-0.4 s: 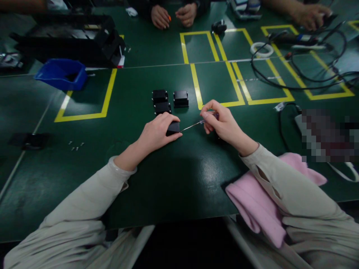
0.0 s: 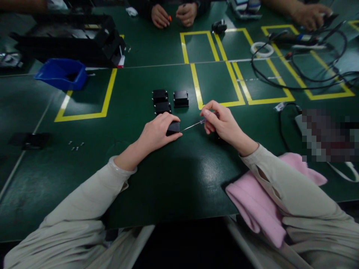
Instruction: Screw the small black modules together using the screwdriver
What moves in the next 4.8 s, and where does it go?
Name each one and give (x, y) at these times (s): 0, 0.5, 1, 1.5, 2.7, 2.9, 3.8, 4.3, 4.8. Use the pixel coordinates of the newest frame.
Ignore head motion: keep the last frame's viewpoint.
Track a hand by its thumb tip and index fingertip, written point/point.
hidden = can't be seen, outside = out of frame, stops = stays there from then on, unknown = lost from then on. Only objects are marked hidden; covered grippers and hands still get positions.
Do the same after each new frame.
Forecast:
right hand: (199, 111)/(203, 115) (199, 111)/(203, 116) (200, 118)/(203, 117) (198, 117)/(203, 118) (198, 119)/(203, 114) (197, 118)/(204, 115) (193, 118)/(205, 116) (198, 111)/(204, 119) (197, 112)/(204, 119)

